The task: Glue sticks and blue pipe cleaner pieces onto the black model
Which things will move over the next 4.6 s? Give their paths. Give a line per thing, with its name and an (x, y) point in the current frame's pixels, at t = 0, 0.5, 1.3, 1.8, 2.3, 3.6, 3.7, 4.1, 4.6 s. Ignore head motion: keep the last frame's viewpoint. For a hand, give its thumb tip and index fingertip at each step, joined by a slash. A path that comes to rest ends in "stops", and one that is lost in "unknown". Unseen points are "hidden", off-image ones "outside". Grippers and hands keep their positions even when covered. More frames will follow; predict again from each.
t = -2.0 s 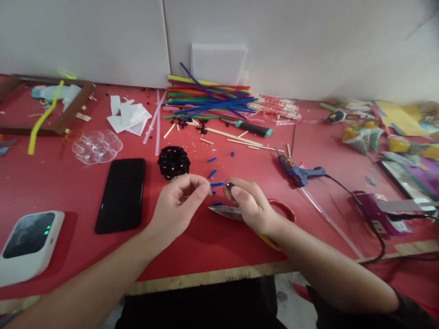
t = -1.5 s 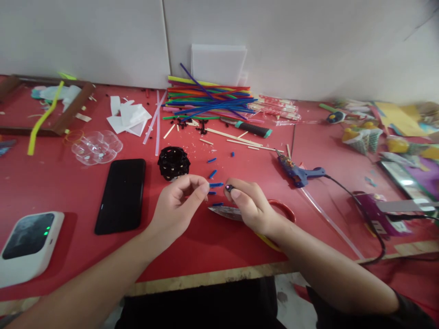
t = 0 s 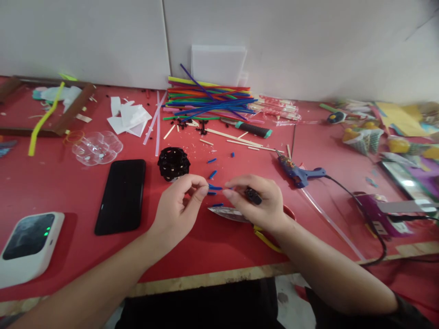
small black-topped lighter: (252, 196) (233, 191) (231, 193) (228, 191) (247, 175) (255, 184) (255, 186) (251, 201) (234, 190)
left hand: (206, 186)/(207, 192) (207, 184)/(206, 189) (211, 186)/(211, 190) (210, 185)/(210, 191) (209, 185)/(209, 190) (210, 193)/(213, 193) (208, 190)/(212, 190) (210, 195)/(214, 211) (205, 187)/(210, 199)
right hand: (226, 191)/(224, 189) (230, 189)/(238, 205) (230, 195)/(236, 209) (228, 193)/(233, 207) (241, 168)/(237, 184) (224, 184)/(222, 188) (227, 183)/(223, 186) (227, 191)/(220, 193) (232, 194)/(230, 198)

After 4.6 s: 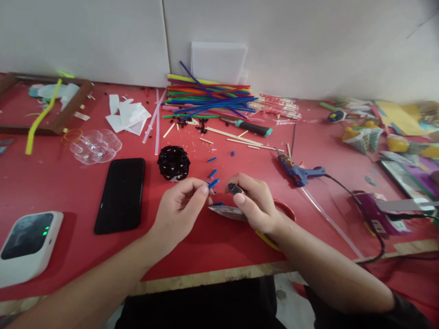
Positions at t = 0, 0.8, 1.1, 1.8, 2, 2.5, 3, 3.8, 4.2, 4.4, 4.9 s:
small black-topped lighter: (235, 189) (228, 191) (228, 190) (253, 183) (253, 186) (257, 186) (251, 202) (227, 196) (225, 195) (224, 195) (233, 189)
short blue pipe cleaner piece: (214, 184) (218, 187) (218, 187) (218, 189) (218, 190) (218, 192) (214, 192) (212, 191) (212, 191) (212, 191) (209, 185)
left hand: (206, 186)/(210, 198) (209, 189)/(212, 202) (210, 190)/(212, 203) (210, 191)/(211, 202) (210, 192)/(211, 206) (210, 194)/(208, 208) (207, 186)/(208, 198) (205, 183)/(204, 198) (205, 183)/(205, 199) (206, 183)/(204, 199) (202, 180)/(203, 193)
right hand: (233, 193)/(230, 197) (228, 188)/(235, 206) (227, 188)/(234, 205) (224, 186)/(222, 181) (223, 188)/(221, 186) (230, 182)/(223, 183) (222, 199)/(222, 200) (226, 196)/(234, 208) (226, 195)/(233, 208) (225, 197)/(233, 209) (221, 193)/(235, 204)

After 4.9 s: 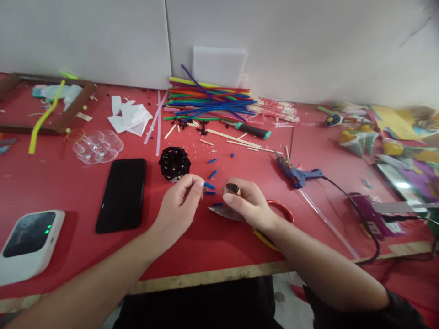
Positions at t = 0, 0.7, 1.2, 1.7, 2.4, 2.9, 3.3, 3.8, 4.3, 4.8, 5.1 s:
small black-topped lighter: (233, 189) (239, 203) (240, 200) (258, 204) (227, 202) (242, 201) (239, 204) (242, 194) (234, 195) (232, 196) (249, 182)
short blue pipe cleaner piece: (209, 186) (212, 188) (211, 192) (212, 196) (205, 202) hidden hidden hidden hidden hidden hidden
short blue pipe cleaner piece: (217, 205) (217, 205) (217, 205) (217, 205) (217, 205) (222, 200) (221, 203) (220, 188) (219, 191) (220, 194) (220, 198)
left hand: (202, 181)/(203, 193) (203, 185)/(202, 200) (202, 186)/(201, 201) (204, 194)/(204, 203) (192, 196)/(194, 199) (220, 201)/(217, 208) (217, 205)/(216, 211) (213, 188)/(212, 199) (214, 190)/(213, 200) (214, 192)/(213, 202) (210, 197)/(211, 200)
right hand: (221, 193)/(235, 204) (219, 194)/(218, 189) (219, 194)/(216, 193) (233, 200)/(231, 199) (222, 204)/(226, 208) (229, 198)/(226, 201) (229, 199)/(226, 205) (243, 190)/(240, 206) (235, 192)/(238, 211) (234, 191)/(238, 210) (252, 171)/(241, 190)

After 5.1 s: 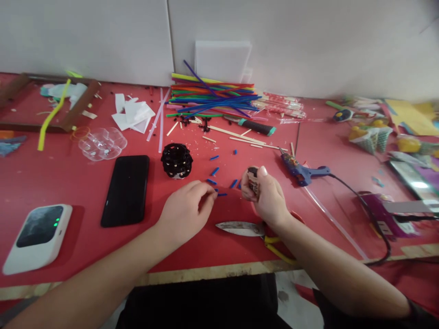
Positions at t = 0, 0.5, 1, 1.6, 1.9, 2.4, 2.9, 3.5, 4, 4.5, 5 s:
black pipe cleaner and stick model: (177, 161) (177, 161) (194, 165) (212, 184) (211, 183) (216, 183) (212, 180) (211, 177) (212, 181) (214, 178) (215, 176)
small black-topped lighter: (252, 179) (261, 175) (258, 176) (251, 182) (247, 186) (252, 178) (250, 182) (252, 180) (252, 179) (254, 180) (274, 175)
left hand: (212, 194)/(213, 197) (196, 174)/(162, 138) (207, 176)/(188, 154) (220, 192)/(207, 176) (218, 188)/(206, 174) (209, 186)/(206, 172) (214, 186)/(204, 167) (218, 194)/(200, 166) (212, 194)/(202, 178) (205, 187)/(205, 182) (213, 185)/(202, 166)
right hand: (255, 167)/(244, 187) (265, 162)/(250, 178) (261, 177)/(246, 181) (246, 186)/(267, 189) (242, 192)/(267, 196) (246, 185)/(269, 190) (248, 186)/(270, 193) (247, 187)/(268, 195) (248, 186)/(267, 193) (249, 184)/(269, 190) (251, 169)/(255, 170)

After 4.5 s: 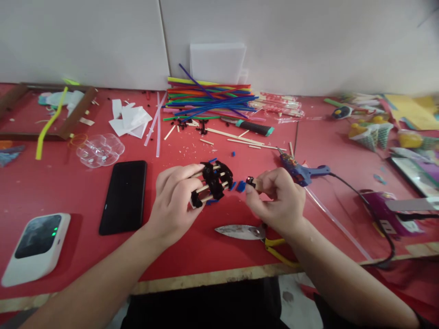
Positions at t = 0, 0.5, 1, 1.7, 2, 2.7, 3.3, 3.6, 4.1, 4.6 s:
black pipe cleaner and stick model: (211, 183) (212, 181) (219, 193) (221, 195) (223, 186) (218, 177) (219, 178) (219, 178) (218, 178) (222, 180)
small black-topped lighter: (252, 183) (271, 178) (263, 202) (265, 201) (267, 192) (248, 187) (243, 190) (244, 188) (247, 183) (249, 184)
left hand: (203, 192)/(202, 188) (210, 190)/(199, 170) (216, 196)/(209, 177) (207, 198)/(213, 176) (224, 207)/(210, 172) (221, 191)/(207, 173) (226, 197)/(207, 173) (224, 197)/(208, 172) (221, 195)/(209, 173) (217, 191)/(205, 174)
right hand: (247, 187)/(267, 193) (248, 173)/(252, 173) (226, 214)/(230, 171) (227, 213)/(231, 176) (234, 198)/(237, 168) (250, 190)/(239, 198) (245, 190)/(245, 194) (244, 189)/(247, 193) (245, 184)/(249, 189) (249, 186)/(252, 189)

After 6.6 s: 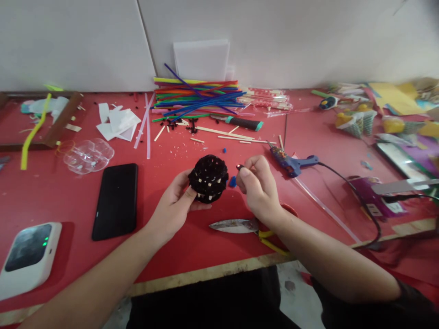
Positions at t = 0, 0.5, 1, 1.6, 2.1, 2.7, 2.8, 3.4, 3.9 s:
small black-topped lighter: (241, 169) (242, 180) (241, 183) (237, 182) (235, 186) stops
left hand: (200, 183)/(202, 173) (203, 185)/(201, 182) (214, 199)/(201, 173) (215, 200)/(192, 165) (217, 202)/(196, 169) (215, 203)/(195, 172) (216, 203)/(196, 172) (211, 197)/(198, 168) (204, 194)/(195, 165)
right hand: (241, 171)/(244, 176) (218, 191)/(223, 175) (219, 193)/(225, 177) (239, 182)/(232, 191) (235, 186)/(239, 192) (229, 189)/(237, 193) (229, 189)/(237, 193) (230, 186)/(239, 191) (231, 187)/(241, 190)

